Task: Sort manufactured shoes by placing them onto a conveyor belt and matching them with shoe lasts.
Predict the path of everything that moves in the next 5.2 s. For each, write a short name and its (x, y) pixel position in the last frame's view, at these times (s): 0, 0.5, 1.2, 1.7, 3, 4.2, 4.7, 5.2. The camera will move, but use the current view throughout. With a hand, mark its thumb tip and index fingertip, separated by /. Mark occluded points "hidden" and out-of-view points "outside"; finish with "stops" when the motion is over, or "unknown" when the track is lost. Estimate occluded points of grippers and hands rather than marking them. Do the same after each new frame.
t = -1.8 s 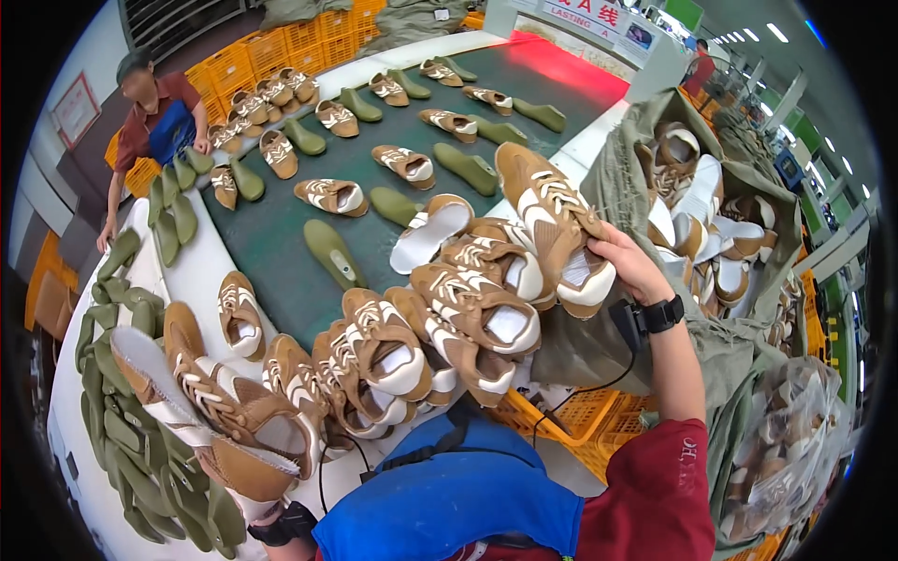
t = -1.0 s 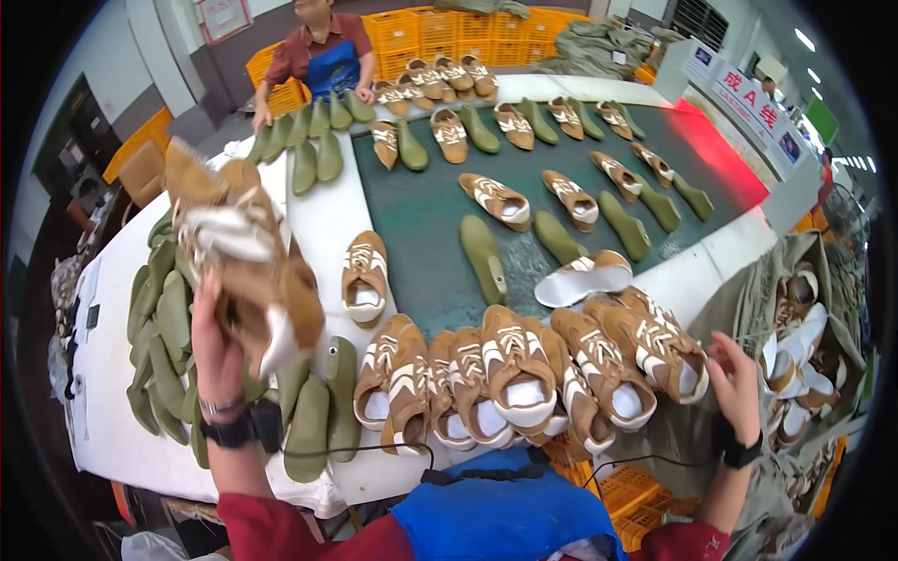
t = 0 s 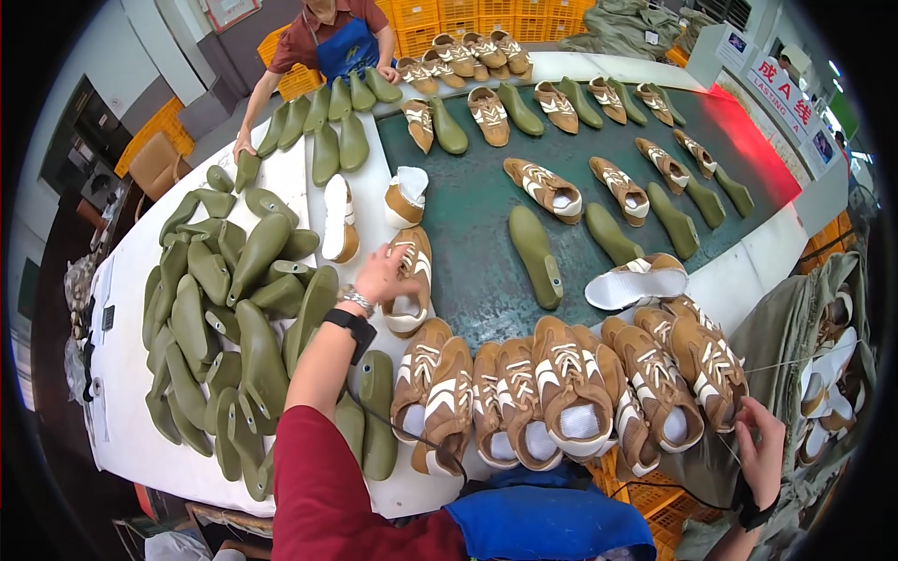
brown sneaker with white stripes: (406, 196) (407, 192) (353, 49) stops
brown sneaker with white stripes: (408, 280) (408, 280) (402, 276) (344, 344) (428, 400) (440, 434) (440, 434) (432, 393)
brown sneaker with white sole: (637, 283) (637, 283) (637, 283) (637, 283) (637, 283) (555, 368) (492, 430) (506, 160)
left hand: (407, 281)/(396, 244) (411, 227)/(405, 199) (392, 295)/(377, 256) (324, 341)/(357, 328) (386, 437)/(368, 405) (444, 454)/(425, 401) (362, 425)/(399, 401) (442, 437)/(413, 401)
right hand: (742, 429)/(749, 400) (738, 448)/(746, 420) (735, 450)/(743, 424) (703, 472)/(711, 442) (702, 258)/(702, 247) (670, 404)/(649, 360) (598, 485)/(564, 428) (531, 200)/(519, 181)

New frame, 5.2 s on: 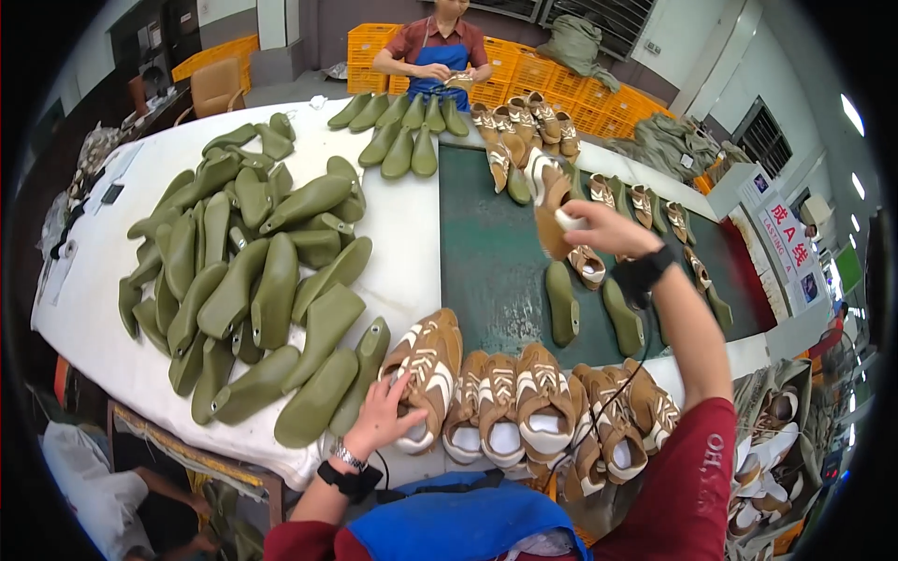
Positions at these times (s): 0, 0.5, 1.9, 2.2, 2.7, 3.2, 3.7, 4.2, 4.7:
brown sneaker with white sole: (554, 210) (509, 238) (548, 248) stops
olive green shoe last: (317, 397) (317, 397) (317, 397) (317, 397) (317, 397) (317, 397) (317, 397) (335, 379) (297, 380)
left hand: (422, 416)/(406, 376) (407, 429)/(396, 387) (436, 424)/(441, 391) (591, 482)/(630, 452) (619, 435)/(645, 401) (623, 442)/(648, 403) (277, 402)/(255, 366) (348, 387)/(343, 340) (296, 352)/(271, 319)
right hand: (568, 240)/(563, 225) (509, 261)/(508, 247) (695, 454)/(695, 459) (656, 476)/(655, 480) (622, 515)/(622, 506) (666, 500)/(683, 488) (670, 428)/(671, 416) (658, 424)/(659, 411) (650, 427)/(650, 415)

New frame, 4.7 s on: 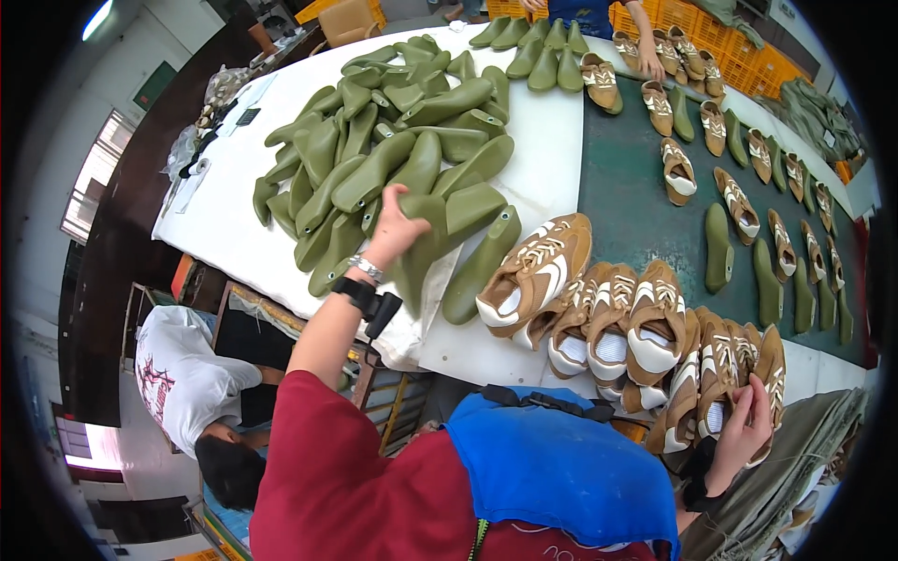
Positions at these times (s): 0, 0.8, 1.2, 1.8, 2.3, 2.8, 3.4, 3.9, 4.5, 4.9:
brown sneaker with white stripes: (533, 273) (533, 273) (533, 273) (533, 273) (533, 273) (544, 267) (609, 123) (619, 158) (643, 184) (643, 184)
olive green shoe last: (418, 250) (609, 133) (633, 169) (633, 226) (626, 212) (659, 226) stops
left hand: (422, 224)/(403, 192) (604, 116)/(583, 89) (637, 166)/(632, 144) (637, 237)/(619, 191) (624, 240)/(635, 211) (487, 310)/(500, 287) (591, 165)/(586, 145) (627, 204)/(624, 186) (642, 230)/(651, 208) (737, 320)/(766, 289)
right hand: (748, 389)/(752, 375) (713, 480)/(719, 472) (715, 462)/(721, 455) (697, 494)/(704, 488) (687, 508)/(695, 501) (718, 456)/(724, 446) (732, 438)/(737, 430) (716, 451)/(721, 444) (718, 475)/(725, 469) (600, 369)/(635, 321)

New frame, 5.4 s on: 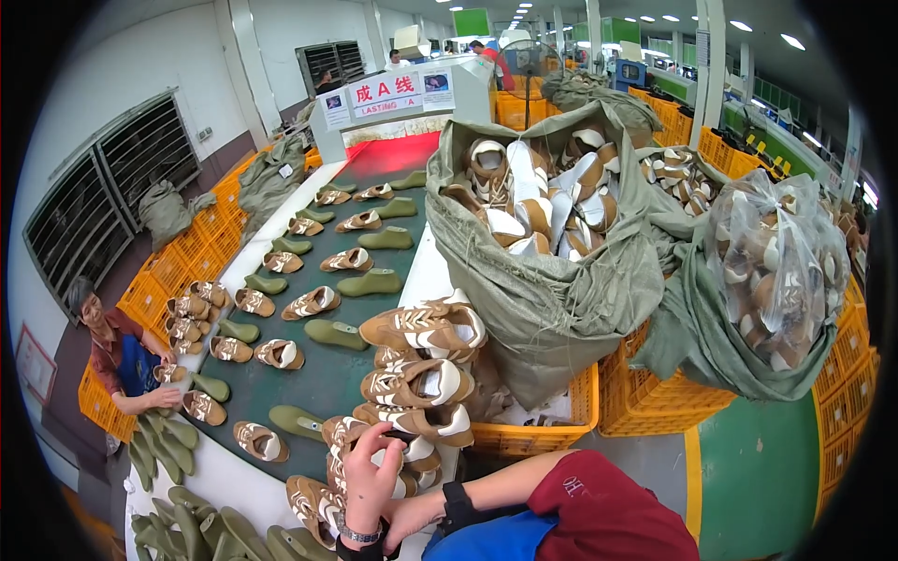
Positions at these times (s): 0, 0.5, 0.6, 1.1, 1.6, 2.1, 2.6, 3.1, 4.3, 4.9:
left hand: (392, 444)/(385, 427) (398, 400)/(392, 388) (418, 366)/(413, 355) (440, 330)/(437, 324) (379, 333)/(371, 330) (382, 338)/(377, 341) (372, 318)/(379, 317) (380, 409)/(375, 392) (319, 419)/(310, 406) (372, 426)/(366, 410)
right hand: (390, 557)/(358, 539) (394, 524)/(370, 515) (397, 504)/(372, 496) (411, 447)/(381, 422) (388, 445)/(378, 414) (384, 443)/(385, 417) (385, 454)/(371, 426) (507, 308)/(500, 293) (601, 168)/(606, 168) (616, 152)/(604, 154)

